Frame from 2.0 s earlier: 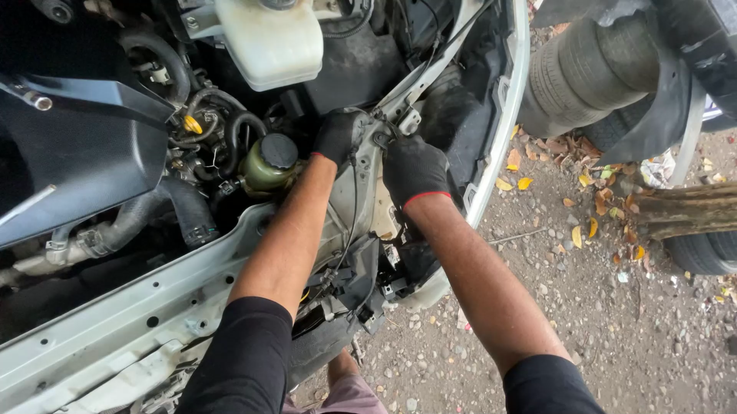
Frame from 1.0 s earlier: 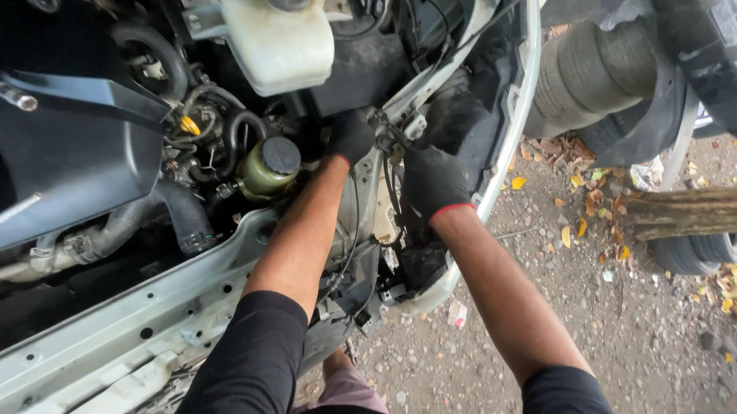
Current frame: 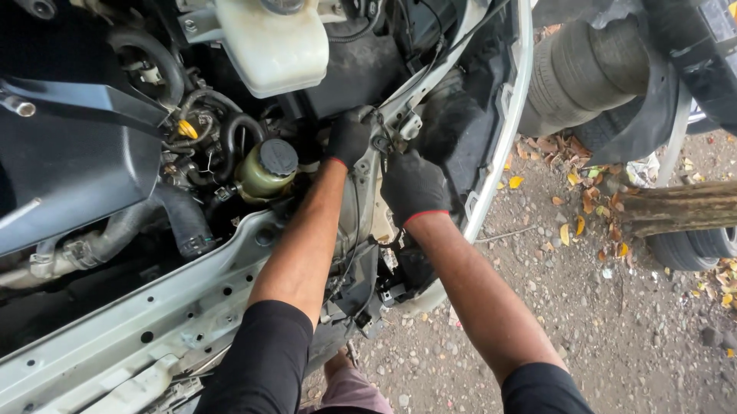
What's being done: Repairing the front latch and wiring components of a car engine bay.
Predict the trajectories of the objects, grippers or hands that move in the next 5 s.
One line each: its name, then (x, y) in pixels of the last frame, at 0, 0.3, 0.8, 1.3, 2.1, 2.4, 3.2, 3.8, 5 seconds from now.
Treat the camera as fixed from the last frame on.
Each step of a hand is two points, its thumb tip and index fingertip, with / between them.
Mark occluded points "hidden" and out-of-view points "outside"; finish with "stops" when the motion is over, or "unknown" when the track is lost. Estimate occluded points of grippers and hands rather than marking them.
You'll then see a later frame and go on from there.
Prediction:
black-handled metal pry tool: (391, 145) (388, 148) (383, 154) (384, 146) (377, 144) (376, 147) (378, 172) (478, 190) (527, 37)
left hand: (374, 114)/(374, 108) (376, 117)/(375, 114) (374, 115)/(371, 118) (376, 118)/(373, 115) (367, 118)/(361, 119) (368, 119)/(364, 121) (359, 101)/(353, 98) (433, 59)/(425, 61) (458, 46)/(451, 50)
right hand: (394, 171)/(396, 169) (391, 156)/(392, 159) (391, 172)/(391, 172) (386, 168)/(386, 165) (368, 172)/(373, 167) (358, 176)/(369, 166) (367, 193)/(376, 175) (476, 225)/(480, 203) (547, 48)/(548, 46)

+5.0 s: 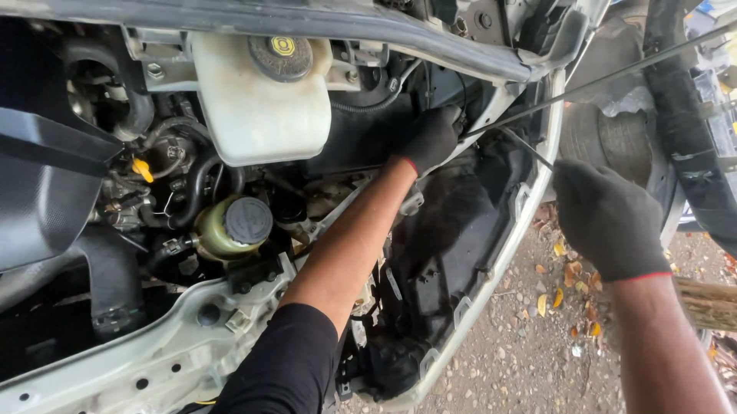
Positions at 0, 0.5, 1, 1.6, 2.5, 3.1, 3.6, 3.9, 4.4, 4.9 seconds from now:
black-handled metal pry tool: (539, 156) (513, 119) (497, 134) (460, 108) (466, 112) (465, 134) (455, 132) (458, 133) (463, 151) (471, 133)
left hand: (461, 122)/(453, 122) (458, 117)/(458, 119) (461, 109)/(464, 125) (465, 114)/(472, 119) (455, 112)/(459, 121) (444, 122)/(446, 120) (452, 113)/(454, 121) (449, 120)/(447, 119) (455, 120)/(444, 124) (457, 113)/(449, 114)
right hand: (557, 179)/(558, 174) (535, 133)/(542, 141) (527, 173)/(514, 152) (463, 124)/(490, 127) (479, 131)/(499, 133) (467, 160)/(472, 157) (474, 161)/(463, 142) (477, 169)/(468, 143) (475, 184)/(468, 158) (486, 169)/(476, 144)

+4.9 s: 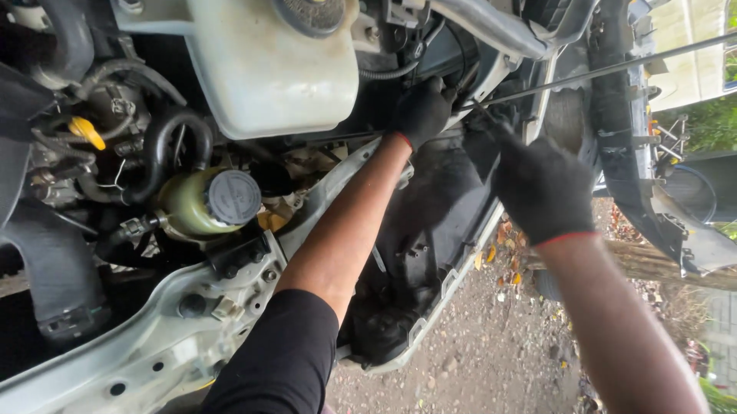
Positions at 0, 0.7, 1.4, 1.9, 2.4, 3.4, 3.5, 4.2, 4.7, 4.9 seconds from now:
black-handled metal pry tool: (489, 117) (470, 117) (451, 148) (455, 138) (431, 187) (376, 258) (368, 269) outside outside outside
left hand: (453, 92)/(443, 91) (458, 86)/(446, 88) (449, 93)/(435, 92) (457, 82)/(446, 79) (434, 85)/(433, 80) (207, 386)/(207, 362) (69, 385)/(102, 348) outside/(27, 398) outside outside
right hand: (499, 155)/(491, 129) (468, 167)/(473, 126) (449, 164)/(445, 165) (452, 147)/(430, 153) (437, 214)/(440, 203) (439, 215)/(435, 212) (364, 295)/(366, 296) outside outside outside

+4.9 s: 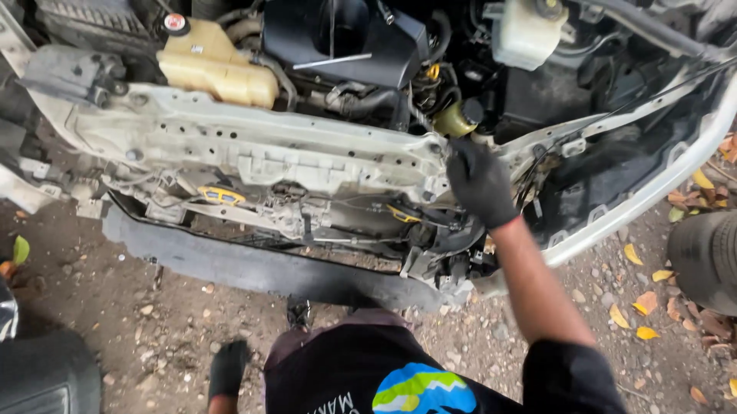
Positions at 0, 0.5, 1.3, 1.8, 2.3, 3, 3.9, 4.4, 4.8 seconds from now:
silver T-handle socket wrench: (333, 32) (333, 32) (333, 32) (315, 18) (332, 26) (267, 56) (317, 309) (315, 273) (314, 256)
left hand: (247, 347)/(248, 339) outside outside outside outside (153, 346)/(162, 344) (295, 272)/(305, 270) (303, 229)/(311, 226) (313, 213)/(319, 208)
right hand: (452, 156)/(453, 145) outside (349, 67)/(333, 43) (338, 67)/(321, 49) (338, 56)/(328, 50) (307, 60)/(312, 58) (343, 346)/(338, 337) (328, 315)/(322, 310) (318, 296)/(314, 290)

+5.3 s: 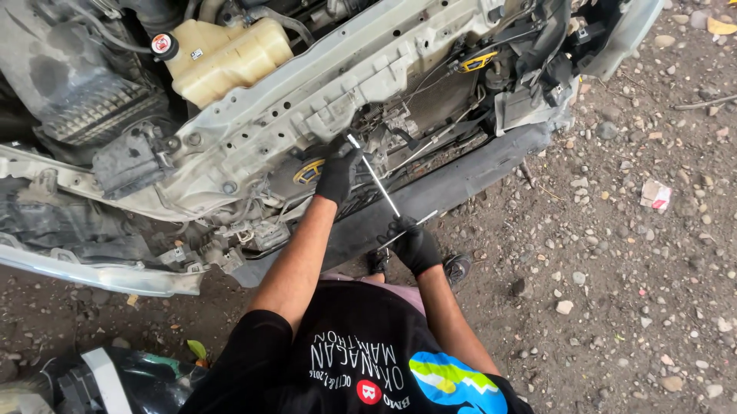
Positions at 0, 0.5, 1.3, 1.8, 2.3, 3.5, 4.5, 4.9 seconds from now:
left hand: (360, 151)/(362, 146) (360, 151)/(363, 141) (352, 146)/(351, 141) (352, 151)/(349, 143) (349, 152)/(346, 145) (407, 234)/(406, 231) (406, 219)/(408, 218) (394, 227)/(389, 212)
right hand: (404, 217)/(395, 216) (403, 218)/(395, 217) (399, 214)/(391, 217) (401, 220)/(395, 224) (397, 215)/(391, 220) (424, 226)/(432, 215) (422, 240)/(431, 239) (418, 241)/(414, 238)

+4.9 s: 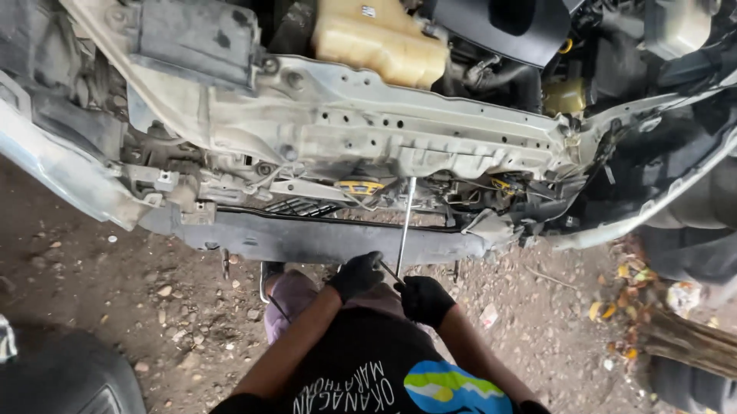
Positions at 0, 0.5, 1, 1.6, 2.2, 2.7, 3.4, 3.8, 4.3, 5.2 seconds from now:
silver T-handle socket wrench: (405, 228) (390, 223) (399, 232) (399, 238) (404, 232) (396, 230) (387, 230) (397, 231) (393, 234) (398, 240)
left hand: (381, 270)/(380, 252) (392, 247)/(391, 254) (402, 248)/(400, 254) (405, 244)/(406, 251) (411, 242)/(408, 240) (401, 238)/(402, 235) (398, 229)/(393, 230) (402, 229)/(402, 229) stops
right hand: (399, 296)/(393, 290) (378, 281)/(370, 283) (393, 287)/(396, 278) (401, 292)/(393, 297) (403, 291)/(410, 277) (394, 282)/(391, 280) (379, 276)/(381, 277) (388, 266)/(387, 267) (384, 266)/(387, 263) (392, 261)/(392, 264)

